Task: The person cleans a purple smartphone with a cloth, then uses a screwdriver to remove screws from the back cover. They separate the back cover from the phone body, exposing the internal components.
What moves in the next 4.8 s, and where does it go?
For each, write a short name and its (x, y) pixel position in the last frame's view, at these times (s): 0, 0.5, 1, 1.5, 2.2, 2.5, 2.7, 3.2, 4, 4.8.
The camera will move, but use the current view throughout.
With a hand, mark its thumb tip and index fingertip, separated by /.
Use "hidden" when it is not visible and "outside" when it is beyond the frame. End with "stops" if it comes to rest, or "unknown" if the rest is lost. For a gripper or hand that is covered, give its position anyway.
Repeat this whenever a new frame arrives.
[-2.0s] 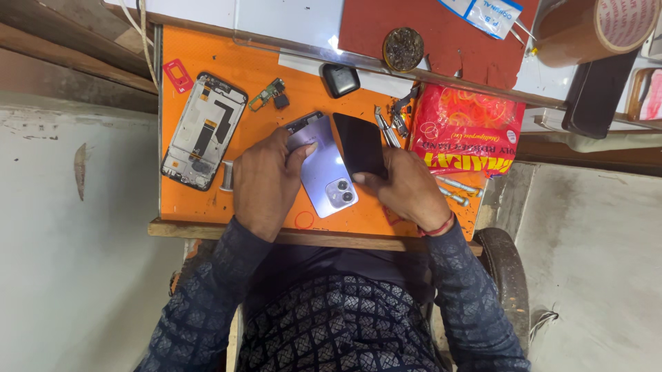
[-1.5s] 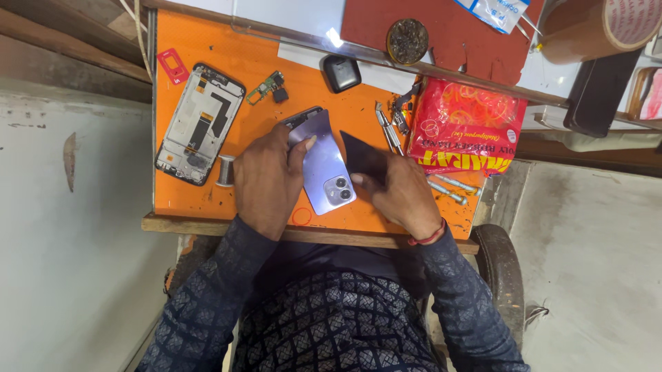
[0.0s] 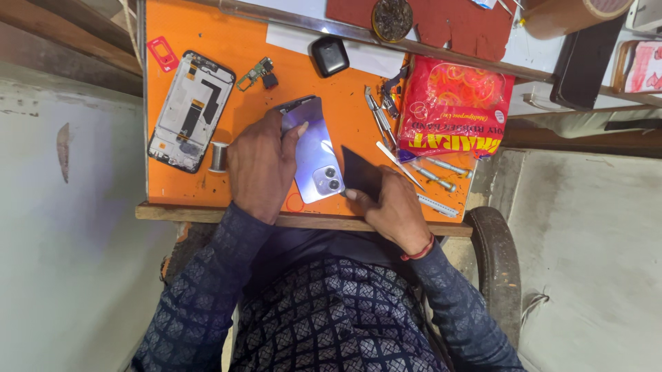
purple smartphone body: (311, 149) (314, 151) (312, 152) (312, 147) (307, 141) (309, 141) (308, 143) (315, 152) (321, 177) (330, 131)
purple phone back cover: (313, 151) (317, 155) (315, 158) (317, 159) (316, 159) (316, 158) (316, 161) (317, 166) (336, 205) (349, 137)
thin metal pry sheet: (362, 173) (369, 155) (368, 150) (369, 134) (366, 122) (355, 100) stops
left hand: (303, 126)/(281, 133) (306, 130)/(286, 131) (307, 134)/(291, 131) (309, 139)/(297, 131) (311, 141)/(306, 129) (311, 138)/(307, 127) (314, 146)/(306, 138) (267, 146)/(276, 138) (317, 193)/(316, 172) (336, 159)/(326, 151)
right hand: (347, 193)/(373, 172) (349, 174)/(373, 189) (347, 170)/(373, 183) (348, 166)/(363, 157) (349, 157)/(358, 144) (357, 158)/(384, 119) (330, 186)/(338, 149) (335, 178)/(346, 170) (356, 181)/(354, 178) (338, 181)/(360, 130)

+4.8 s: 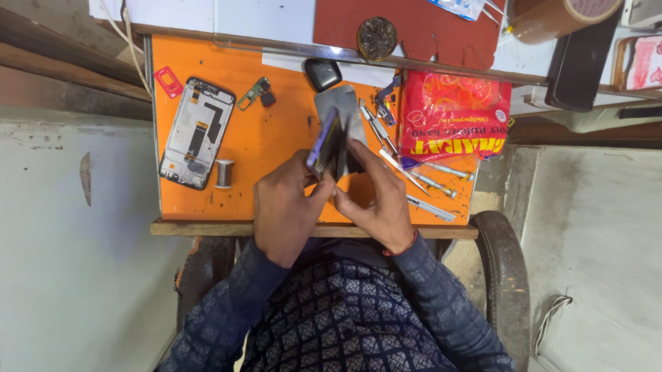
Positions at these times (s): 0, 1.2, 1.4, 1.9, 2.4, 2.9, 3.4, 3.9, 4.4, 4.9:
purple smartphone body: (324, 145) (314, 121) (315, 121) (314, 121) (311, 131) (310, 131) (308, 132) (309, 135) (297, 143) (301, 155)
purple phone back cover: (342, 150) (324, 115) (325, 115) (322, 115) (319, 120) (319, 121) (317, 120) (321, 114) (366, 98) outside
left hand: (330, 172)/(320, 164) (332, 122)/(313, 128) (331, 121)/(313, 127) (329, 121)/(312, 129) (324, 135)/(311, 136) (325, 134)/(310, 138) (321, 135)/(312, 143) (315, 137)/(307, 141) (295, 149)/(297, 143) (300, 160)/(303, 152)
right hand: (336, 192)/(354, 142) (361, 161)/(344, 127) (362, 158)/(344, 125) (359, 160)/(344, 127) (356, 169)/(344, 119) (357, 172)/(343, 124) (354, 169)/(343, 128) (352, 153)/(349, 130) (383, 132)/(383, 129) (393, 34)/outside

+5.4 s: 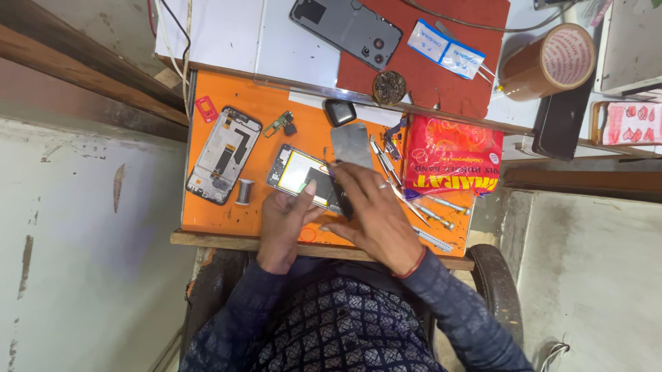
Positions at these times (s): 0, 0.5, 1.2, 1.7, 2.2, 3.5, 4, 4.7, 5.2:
purple smartphone body: (310, 180) (323, 202) (325, 209) (324, 209) (327, 207) (326, 201) (332, 195) (334, 202) (333, 208)
thin metal pry sheet: (353, 151) (353, 151) (353, 151) (353, 151) (352, 149) (332, 155) stops
left hand: (311, 187)/(317, 181) (276, 231)/(255, 216) (285, 189)/(277, 169) (282, 192)/(283, 195) (320, 237)/(316, 185) (326, 193)/(320, 152) (329, 202)/(320, 153) (330, 210)/(320, 151) (330, 213)/(320, 152)
right hand: (326, 228)/(334, 164) (348, 223)/(342, 174) (352, 229)/(342, 182) (351, 232)/(342, 185) (366, 191)/(345, 168) (343, 190)/(335, 156) (365, 217)/(379, 161) (449, 216)/(441, 199) (394, 182)/(400, 157)

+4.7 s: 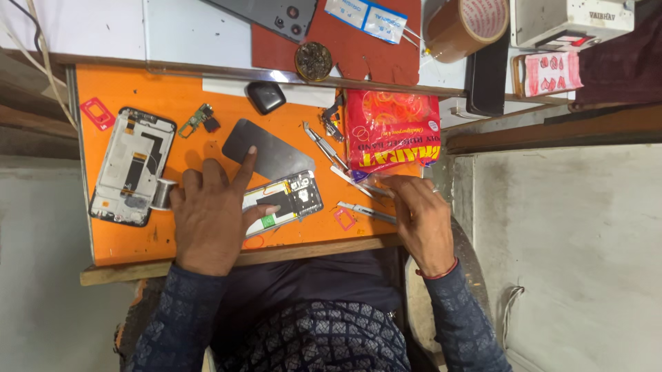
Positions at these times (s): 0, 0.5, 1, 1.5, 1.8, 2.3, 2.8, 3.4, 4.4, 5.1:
silver precision screwdriver: (324, 148) (324, 148) (327, 140) (312, 141) (314, 132) (340, 153) (325, 181) (290, 189) hidden hidden
right hand: (394, 194)/(383, 178) (334, 170)/(335, 144) (324, 155)/(329, 138) (311, 146)/(317, 141) (309, 135)/(315, 133) (352, 158)/(342, 145) (332, 204)/(300, 180) (312, 199)/(291, 182) (323, 213)/(274, 181) (310, 196)/(270, 175)

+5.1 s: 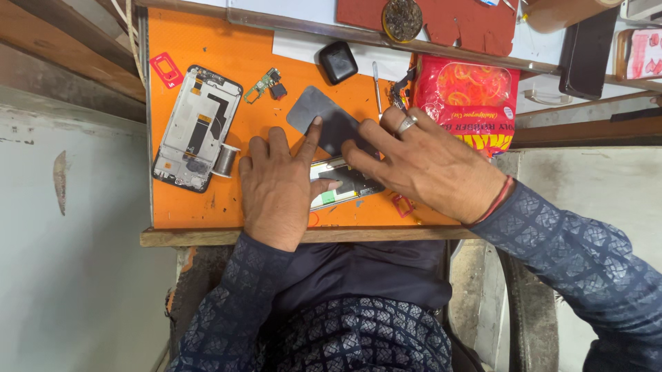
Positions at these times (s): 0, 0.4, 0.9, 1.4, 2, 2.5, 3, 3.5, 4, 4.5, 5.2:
right hand: (387, 168)/(350, 141) (388, 175)/(357, 142) (407, 173)/(383, 144) (406, 177)/(382, 145) (390, 173)/(369, 152) (394, 162)/(379, 140) (396, 168)/(364, 138) (397, 166)/(371, 142) (401, 167)/(376, 132) (412, 155)/(397, 141) (419, 172)/(400, 152)

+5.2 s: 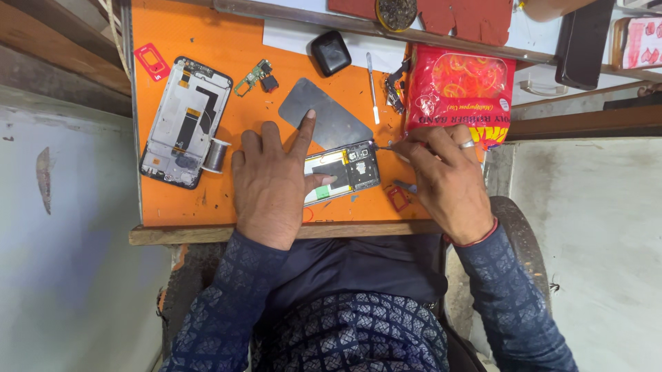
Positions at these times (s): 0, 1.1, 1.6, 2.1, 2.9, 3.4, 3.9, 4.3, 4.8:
silver precision screwdriver: (397, 149) hidden (382, 148) (394, 151) (395, 148) (395, 146) (394, 148) (400, 158) (395, 155)
right hand: (415, 165)/(395, 145) (398, 175)/(376, 152) (400, 158)/(389, 136) (400, 163)/(373, 139) (413, 168)/(388, 135) (417, 162)/(401, 133) (418, 171)/(398, 144) (417, 183)/(397, 153) (413, 183)/(395, 155)

